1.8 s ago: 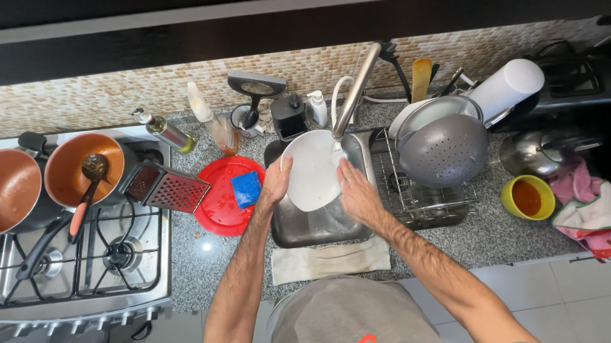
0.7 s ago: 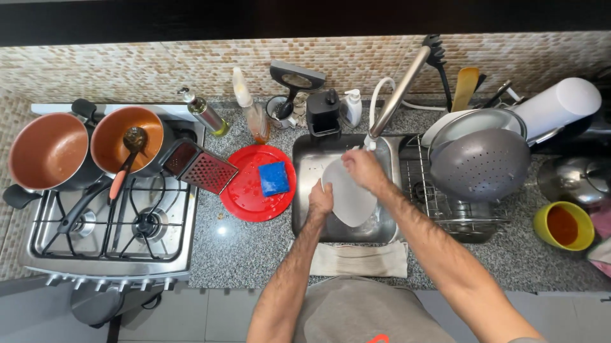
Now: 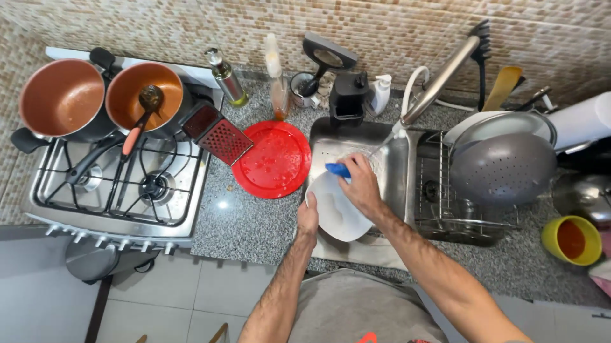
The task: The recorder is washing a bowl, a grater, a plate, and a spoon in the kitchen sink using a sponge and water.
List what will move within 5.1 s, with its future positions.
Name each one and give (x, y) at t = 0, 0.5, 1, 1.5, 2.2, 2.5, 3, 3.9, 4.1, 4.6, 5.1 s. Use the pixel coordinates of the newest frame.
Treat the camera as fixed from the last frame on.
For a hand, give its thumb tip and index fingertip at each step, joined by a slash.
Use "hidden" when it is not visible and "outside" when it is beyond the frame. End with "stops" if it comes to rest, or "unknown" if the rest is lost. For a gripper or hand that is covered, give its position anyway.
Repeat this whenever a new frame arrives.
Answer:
white square bowl: (338, 207) (358, 201) (355, 201) (368, 206) (388, 182) (386, 185) (393, 182) (390, 182) (388, 184) (394, 195) (396, 187)
blue sponge: (338, 171) (348, 194) (370, 166) (387, 179) (423, 175) (413, 177) (422, 164) (423, 164) (420, 173) (421, 171) (431, 162)
left hand: (313, 192)/(317, 196) (332, 184)/(337, 195) (335, 179)/(333, 196) (366, 184)/(364, 188) (377, 191)/(375, 178) (370, 189)/(369, 192) (375, 180)/(372, 187) (360, 157)/(367, 149) (364, 174)/(365, 173) (377, 174)/(379, 175) (371, 172)/(374, 156)
right hand: (338, 179)/(337, 164) (354, 204)/(349, 186) (364, 180)/(374, 155) (376, 191)/(390, 163) (420, 170)/(426, 169) (402, 175)/(422, 169) (412, 161)/(426, 144) (416, 160)/(427, 158) (413, 164)/(424, 163) (412, 160)/(422, 162) (428, 157)/(438, 154)

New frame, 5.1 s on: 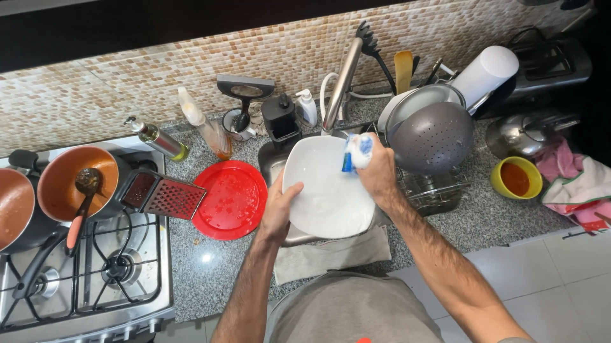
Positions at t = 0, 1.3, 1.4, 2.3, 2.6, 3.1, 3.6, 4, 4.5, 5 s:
white square bowl: (328, 188) (322, 195) (327, 202) (317, 195) (320, 212) (313, 205) (313, 198) (306, 193) (297, 195) (306, 186)
blue sponge: (356, 153) (341, 169) (328, 176) (338, 165) (323, 170) (311, 185) (297, 187) (286, 211) (301, 207) (216, 219)
left hand: (301, 182)/(301, 167) (284, 171)/(294, 183) (294, 172)/(305, 185) (276, 175)/(282, 166) (293, 174)/(309, 175) (268, 188)/(287, 182) (264, 190)/(277, 182) (252, 189)/(269, 180) (245, 193)/(264, 187) (264, 185)/(276, 184)
right hand: (349, 151)/(356, 145) (328, 166)/(333, 144) (314, 181)/(324, 145) (328, 156)/(343, 163) (314, 165)/(329, 163) (295, 183)/(318, 154) (286, 195)/(291, 178) (280, 211)/(282, 202) (297, 205)/(297, 205) (287, 187)/(277, 185)

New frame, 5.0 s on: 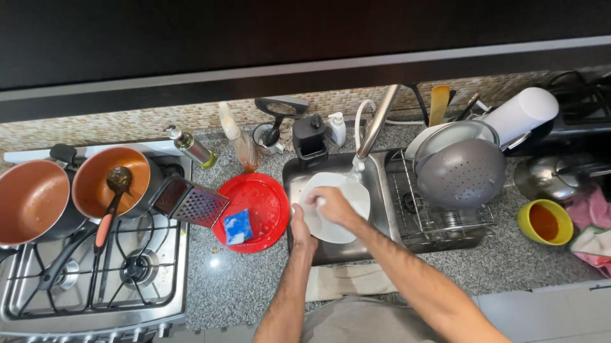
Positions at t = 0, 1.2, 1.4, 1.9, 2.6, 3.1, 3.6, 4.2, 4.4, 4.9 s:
white square bowl: (334, 207) (356, 201) (365, 205) (360, 207) (345, 190) (355, 180) (361, 185) (356, 186) (369, 191) (365, 188)
left hand: (294, 201)/(305, 201) (303, 186)/(313, 191) (333, 164)/(344, 177) (328, 165)/(336, 173) (310, 183)/(325, 193) (314, 172)/(332, 180) (311, 184)/(332, 191) (309, 176)/(331, 187) (319, 177)/(341, 189) (315, 176)/(340, 186)
right hand: (316, 206)/(307, 203) (373, 182)/(378, 191) (378, 184)/(384, 191) (379, 192)/(381, 200) (364, 202)/(385, 180) (337, 212)/(335, 187) (340, 205)/(330, 182) (358, 208)/(351, 185) (341, 199)/(337, 175) (352, 199)/(339, 177)

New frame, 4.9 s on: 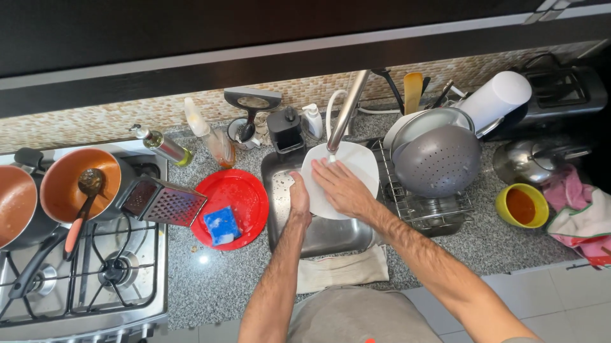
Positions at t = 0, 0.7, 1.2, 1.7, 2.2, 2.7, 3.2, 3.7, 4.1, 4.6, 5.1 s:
white square bowl: (340, 179) (345, 184) (347, 180) (344, 171) (337, 168) (291, 169) (269, 154) (275, 147) (272, 148) (285, 147) (274, 148)
left hand: (289, 170)/(315, 178) (296, 167)/(322, 183) (299, 167)/(324, 182) (293, 165)/(318, 173) (295, 160)/(311, 164) (257, 169)/(265, 162) (217, 179)/(239, 163) (219, 177)/(240, 157) (222, 183)/(241, 163) (230, 184)/(253, 166) (220, 184)/(242, 162)
right hand: (326, 191)/(313, 169) (330, 172)/(321, 162) (325, 180)/(316, 168) (348, 205)/(347, 204) (343, 196)/(337, 181) (321, 209)/(316, 197) (302, 212)/(294, 199) (296, 211)/(288, 200) (287, 210)/(278, 195) (267, 204)/(256, 179) (309, 210)/(322, 213)

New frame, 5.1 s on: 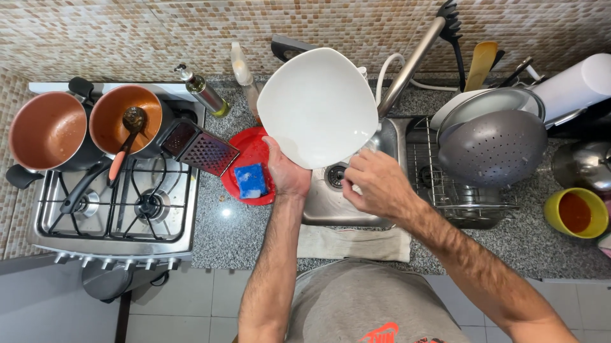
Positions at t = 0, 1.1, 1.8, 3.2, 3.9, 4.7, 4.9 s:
white square bowl: (318, 108) (370, 141) (365, 149) (370, 142) (439, 154) (496, 168) (487, 173)
left hand: (259, 137)/(283, 118) (346, 135)/(328, 125) (391, 143)/(385, 117) (336, 131)/(339, 149) (328, 172)/(331, 182) (321, 189)/(322, 192) (325, 193)/(325, 196)
right hand: (345, 177)/(358, 183) (392, 132)/(389, 144) (392, 135)/(387, 152) (343, 172)/(340, 143) (466, 144)/(453, 140) (515, 161)/(501, 151) (505, 173)/(494, 161)

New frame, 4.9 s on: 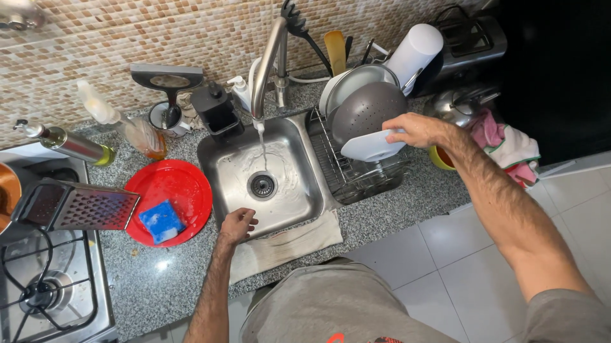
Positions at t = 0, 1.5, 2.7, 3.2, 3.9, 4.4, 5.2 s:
blue sponge: (162, 221) (162, 221) (162, 221) (162, 223) (176, 219) (324, 194) (317, 179)
metal box grater: (81, 206) (81, 206) (80, 206) (55, 187) (82, 177) (263, 148) (270, 199)
left hand: (251, 212)/(253, 214) (248, 221)/(249, 209) (91, 197)/(43, 190) (81, 206)/(42, 196) (96, 200)/(62, 186) (261, 163)/(242, 153) (259, 228)/(239, 213)
right hand: (388, 141)/(379, 134) (371, 145)/(373, 143) (184, 222)/(177, 212) (185, 229)/(176, 213) (192, 218)/(176, 208) (336, 184)/(333, 189) (308, 181)/(314, 176)

